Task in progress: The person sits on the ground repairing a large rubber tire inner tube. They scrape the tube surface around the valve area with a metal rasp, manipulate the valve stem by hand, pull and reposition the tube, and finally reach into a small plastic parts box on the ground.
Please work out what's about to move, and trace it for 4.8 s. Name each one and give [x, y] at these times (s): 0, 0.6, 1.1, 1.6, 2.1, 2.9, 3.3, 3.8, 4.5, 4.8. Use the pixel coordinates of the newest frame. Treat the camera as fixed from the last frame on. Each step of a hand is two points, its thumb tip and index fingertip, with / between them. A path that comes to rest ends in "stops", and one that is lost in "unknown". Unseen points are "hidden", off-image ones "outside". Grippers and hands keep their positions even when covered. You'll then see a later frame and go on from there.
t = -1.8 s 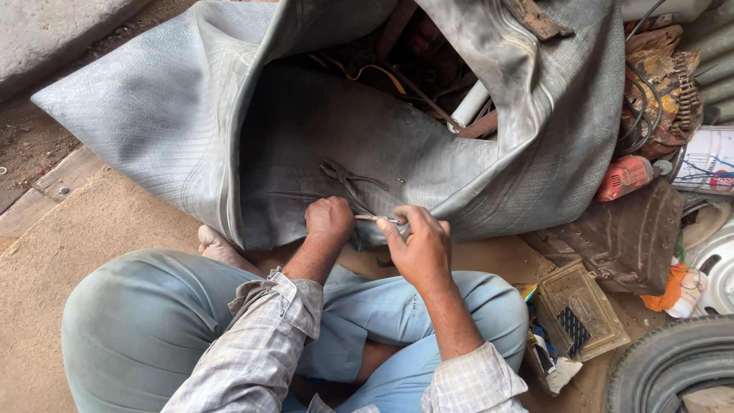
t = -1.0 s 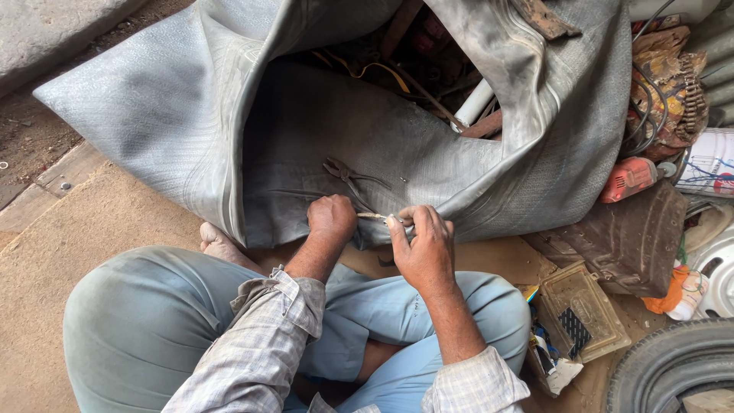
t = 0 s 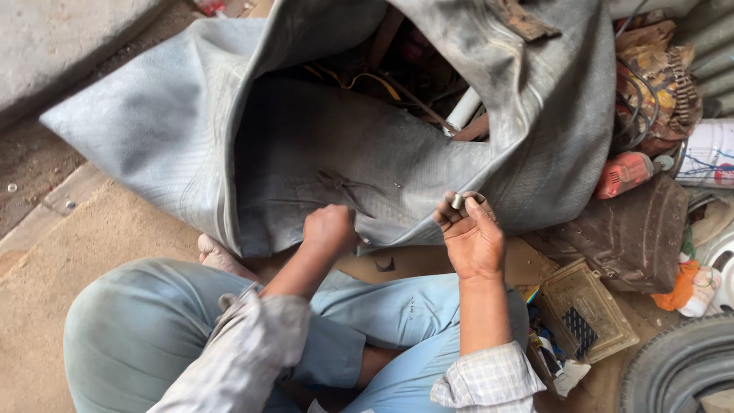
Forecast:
metal tube valve stem: [357, 239] [360, 223] [356, 214] [361, 212] [360, 214] [356, 210] [353, 215] [369, 217] [370, 218] [364, 210]
small metal valve tool: [459, 201] hidden hidden hidden hidden [376, 216] [359, 240] [395, 213] stops
tiny metal valve core: [398, 185] hidden hidden [391, 172] [370, 214] hidden hidden hidden hidden hidden
left hand: [353, 236]/[348, 225] [376, 227]/[366, 224] [367, 216]/[365, 214] [370, 214]/[368, 210] [372, 218]/[370, 211] [353, 186]/[366, 203] [348, 180]/[372, 207] [371, 216]/[375, 210] [374, 218]/[377, 212] [355, 220]/[367, 207]
right hand: [472, 203]/[465, 196] [399, 176]/[393, 172] [394, 187]/[400, 185] [389, 177]/[395, 175] [377, 216]/[376, 210] [373, 234]/[375, 221] [345, 243]/[344, 230] [405, 217]/[399, 206] [402, 211]/[399, 202] [390, 211]/[391, 203]

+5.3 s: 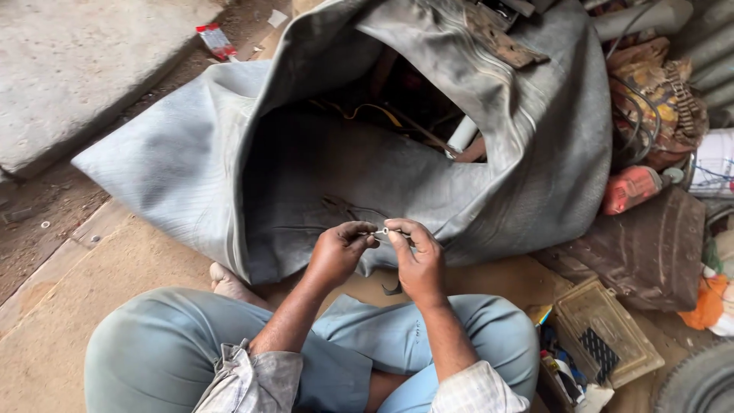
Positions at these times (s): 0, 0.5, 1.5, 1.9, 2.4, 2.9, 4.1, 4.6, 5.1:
left hand: [371, 238]/[373, 229] [372, 238]/[374, 230] [389, 241]/[377, 236] [390, 245]/[374, 236] [390, 248]/[376, 242] [388, 243]/[372, 238] [387, 243]/[379, 244] [387, 246]/[379, 246] [381, 247]/[385, 235]
right hand: [395, 231]/[392, 224] [388, 233]/[387, 226] [389, 245]/[388, 232] [385, 249]/[389, 240] [385, 243]/[394, 250] [385, 246]/[392, 242] [379, 246]/[376, 231] [379, 244]/[381, 231] [387, 247]/[389, 230]

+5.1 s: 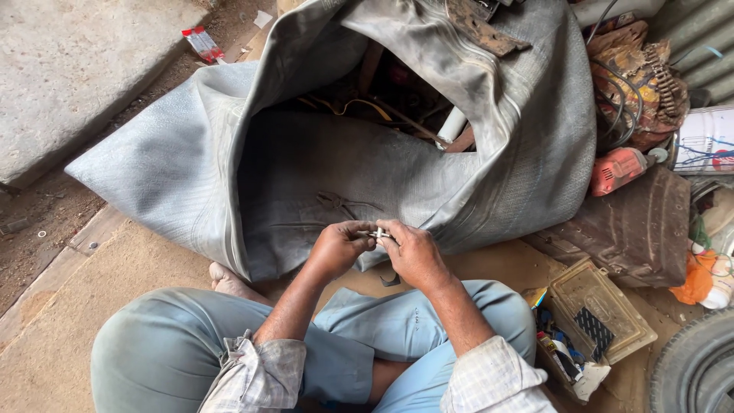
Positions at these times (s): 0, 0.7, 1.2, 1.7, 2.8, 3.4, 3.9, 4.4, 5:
metal tube valve stem: [366, 233] [374, 252] [377, 258] [377, 255] [373, 253] [373, 253] [377, 258] [374, 256] [371, 257]
small metal valve tool: [381, 234] [385, 249] [387, 258] hidden [381, 259] stops
left hand: [373, 240]/[377, 229] [372, 255]/[380, 242] [378, 260]/[383, 252] [379, 260]/[383, 255] [371, 257]/[374, 250] [372, 257]/[374, 251] [379, 260]/[383, 254] [375, 260]/[381, 252] [372, 258]/[380, 250]
right hand: [379, 239]/[380, 223] [388, 256]/[402, 259] [388, 261]/[398, 261] [388, 251]/[387, 267] [389, 263]/[392, 253] [384, 251]/[380, 274] [388, 271]/[393, 243] [387, 262]/[397, 253] [376, 256]/[390, 269]

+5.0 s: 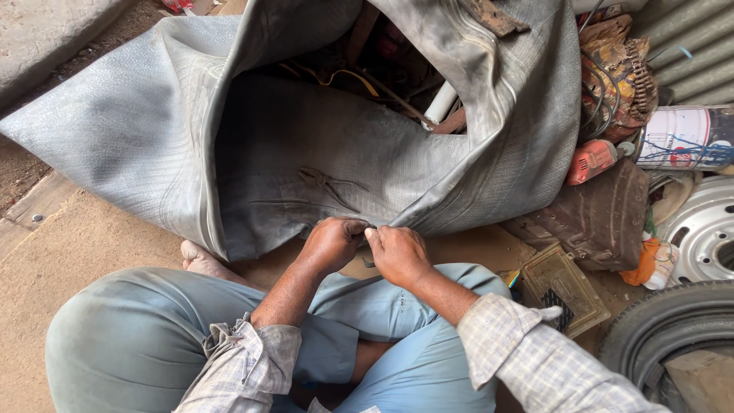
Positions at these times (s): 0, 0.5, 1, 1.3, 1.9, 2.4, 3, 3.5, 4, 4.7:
right hand: [366, 233]/[379, 247] [368, 240]/[386, 231] [376, 245]/[373, 225] [375, 241]/[376, 231] [362, 228]/[369, 240] [376, 227]/[393, 229] [381, 243]/[387, 234] [370, 241]/[385, 242] [373, 233]/[376, 253] [385, 243]/[386, 240]

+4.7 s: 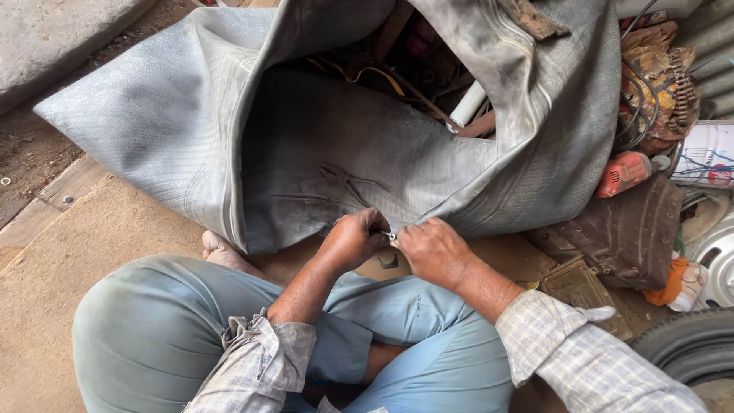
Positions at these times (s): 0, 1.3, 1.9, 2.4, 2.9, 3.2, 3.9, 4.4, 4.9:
metal tube valve stem: [382, 233] [382, 223] [380, 223] [380, 219] [389, 220] [372, 204] stops
small metal valve tool: [392, 236] hidden [396, 225] [414, 212] [411, 208] [410, 210] [401, 205] [396, 203] [389, 207]
left hand: [380, 238]/[383, 229] [393, 232]/[395, 226] [386, 230]/[388, 223] [392, 227]/[388, 221] [393, 228]/[390, 220] [385, 213]/[379, 204] [380, 208]/[372, 194] stops
right hand: [405, 245]/[406, 242] [408, 216]/[412, 211] [395, 230]/[406, 225] [417, 206]/[420, 225] [418, 202]/[412, 208] [414, 203]/[407, 206] [401, 205]/[396, 197] [391, 206]/[397, 197] [392, 212]/[387, 199]

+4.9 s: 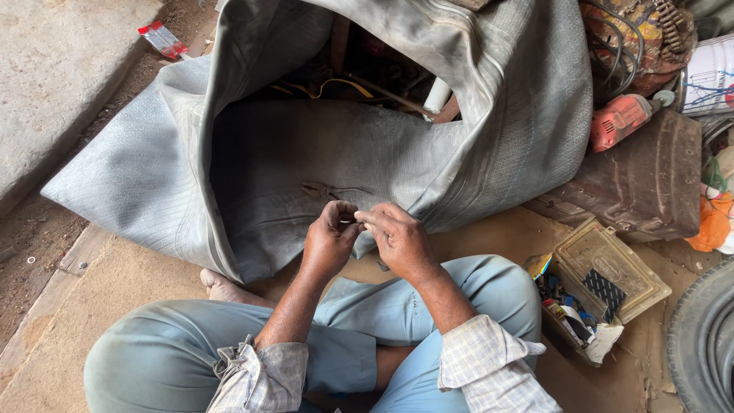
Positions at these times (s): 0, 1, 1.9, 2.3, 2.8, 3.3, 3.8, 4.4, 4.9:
metal tube valve stem: [349, 221] [344, 220] [327, 222] [331, 217] [334, 216] [331, 213] [320, 208] [306, 203] [326, 207]
small metal valve tool: [362, 221] [395, 216] [332, 250] [340, 249] [360, 216] [352, 201] [339, 193] stops
left hand: [361, 222]/[352, 208] [353, 223]/[349, 218] [336, 221]/[326, 208] [340, 216]/[334, 205] [342, 216]/[338, 206] [337, 213]/[337, 205] [326, 206]/[327, 201] [312, 200]/[314, 196] [331, 205]/[330, 199]
right hand: [367, 226]/[359, 213] [404, 213]/[394, 195] [324, 260]/[326, 253] [330, 255]/[330, 255] [366, 219]/[361, 215] [359, 202]/[357, 196] [346, 194]/[345, 190] [345, 199]/[344, 195] [342, 199]/[342, 193]

